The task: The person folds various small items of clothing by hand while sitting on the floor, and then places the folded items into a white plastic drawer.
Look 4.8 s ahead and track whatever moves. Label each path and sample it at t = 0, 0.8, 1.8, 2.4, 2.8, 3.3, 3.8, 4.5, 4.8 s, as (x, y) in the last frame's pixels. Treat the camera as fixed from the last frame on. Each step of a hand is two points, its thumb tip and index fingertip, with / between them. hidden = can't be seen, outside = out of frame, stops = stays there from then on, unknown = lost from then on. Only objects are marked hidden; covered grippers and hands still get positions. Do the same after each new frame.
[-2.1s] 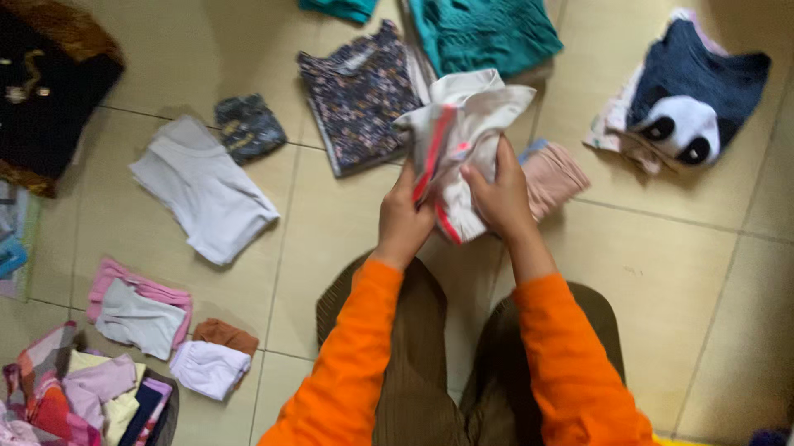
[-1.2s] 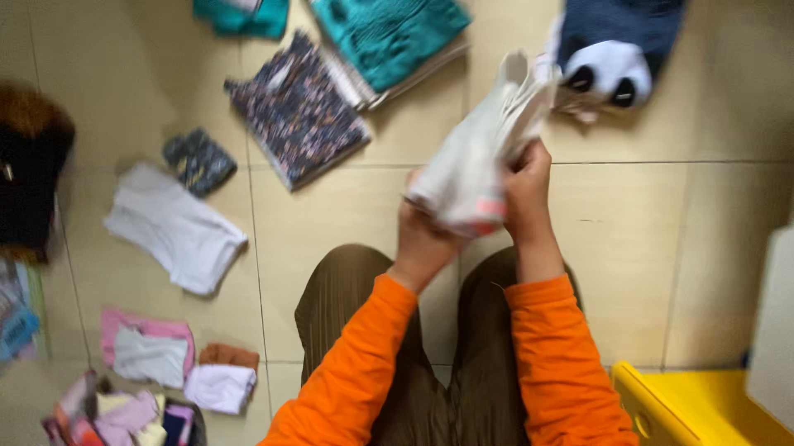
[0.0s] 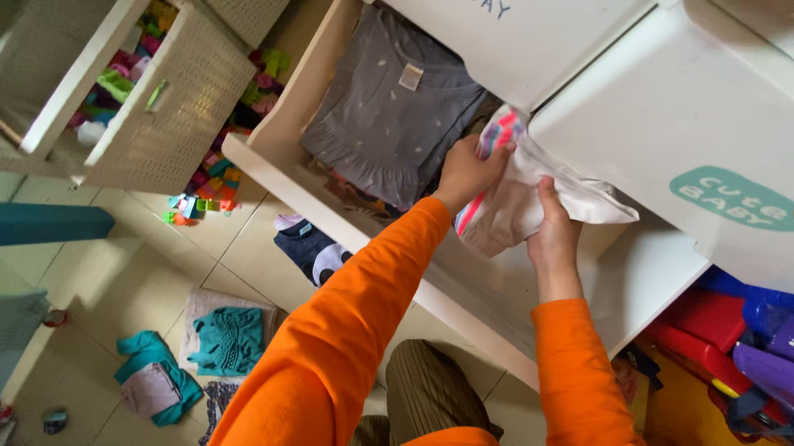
white garment with pink striped band: (527, 186) (495, 156) (596, 171) (596, 171) hidden hidden hidden hidden hidden
left hand: (514, 144)/(492, 156) (527, 168)/(522, 125) (398, 287)/(395, 269) (265, 347)/(269, 332) (207, 424)/(222, 409) outside outside outside outside
right hand: (547, 179)/(558, 157) (551, 87)/(565, 79) (441, 247)/(480, 222) (247, 348)/(244, 328) (212, 425)/(212, 405) outside outside stops

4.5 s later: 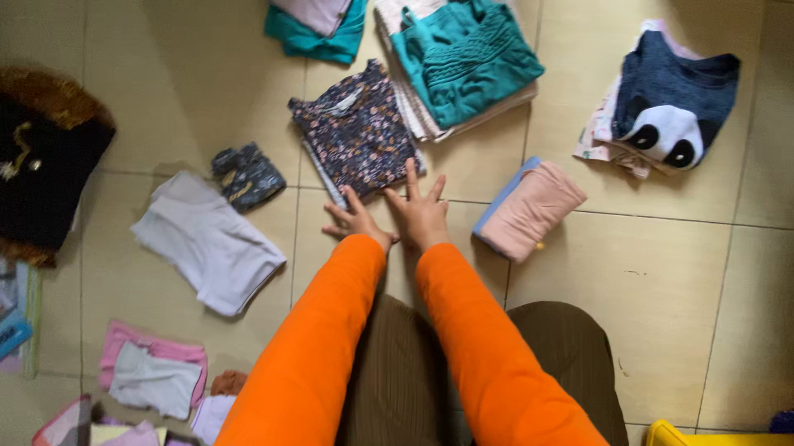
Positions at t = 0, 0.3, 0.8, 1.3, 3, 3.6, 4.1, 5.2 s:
navy panda shirt bundle: (672, 102) (672, 102) (672, 102) (666, 106) (660, 112) (700, 112) (363, 66) (334, 128)
left hand: (402, 234)/(342, 186) (400, 240)/(341, 193) (413, 225)/(366, 195) (624, 167)/(626, 129) (639, 119)/(634, 121) (657, 99)/(665, 49) (360, 95)/(339, 51) (329, 145)/(324, 136)
right hand: (403, 232)/(387, 190) (402, 229)/(384, 192) (600, 150)/(624, 120) (649, 140)/(676, 96) (683, 113)/(699, 100) unknown

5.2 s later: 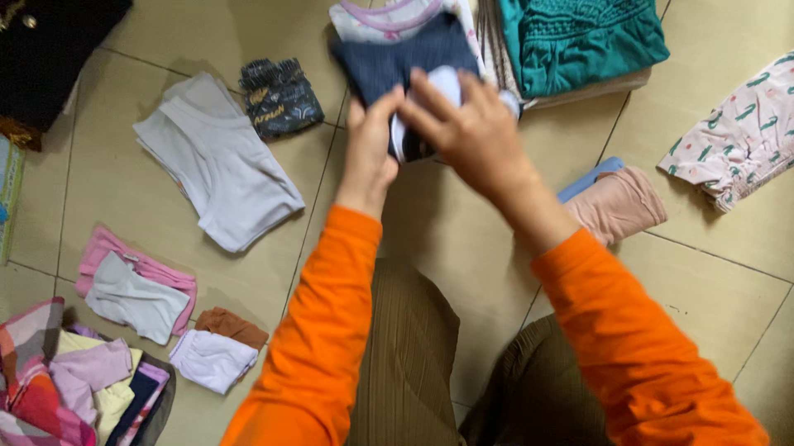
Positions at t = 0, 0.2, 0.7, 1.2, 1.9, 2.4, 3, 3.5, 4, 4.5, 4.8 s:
navy panda shirt bundle: (409, 68) (429, 52) (427, 78) (428, 67) (428, 67) (428, 67) (428, 67) (428, 64) (425, 56) (431, 69) (430, 82)
dark floral folded shirt: (446, 152) (446, 152) (446, 152) (446, 152) (446, 152) (446, 152) (446, 152) (446, 152) (452, 145) (438, 157) (427, 171)
left hand: (401, 90)/(394, 75) (395, 57)/(382, 38) (391, 138)/(370, 119) (423, 174)/(372, 139) (428, 170)/(373, 135) (430, 169)/(374, 135) (428, 162)/(379, 131) (424, 113)/(369, 118) (415, 113)/(406, 127) (393, 109)/(363, 123) (405, 110)/(400, 119)
right hand: (433, 118)/(405, 99) (451, 86)/(415, 72) (435, 162)/(450, 113) (447, 194)/(478, 159) (448, 190)/(479, 154) (449, 189)/(481, 154) (458, 183)/(487, 155) (494, 116)/(515, 120) (490, 84)/(524, 83) (473, 88)/(505, 94) (465, 103)/(480, 114)

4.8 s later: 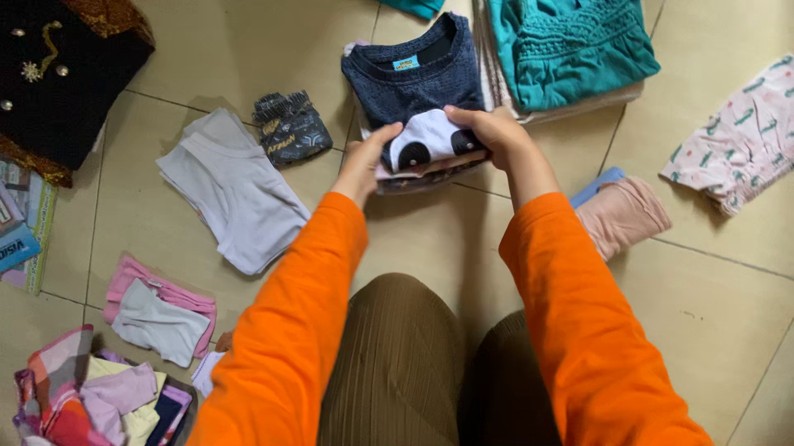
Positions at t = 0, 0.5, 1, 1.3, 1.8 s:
navy panda shirt bundle: (416, 99) (460, 209) outside outside outside
dark floral folded shirt: (419, 181) (451, 272) outside outside outside
left hand: (395, 126)/(393, 137) (425, 213)/(436, 217) (647, 420)/(655, 421) outside outside
right hand: (449, 114)/(466, 123) (495, 229)/(484, 232) outside outside outside

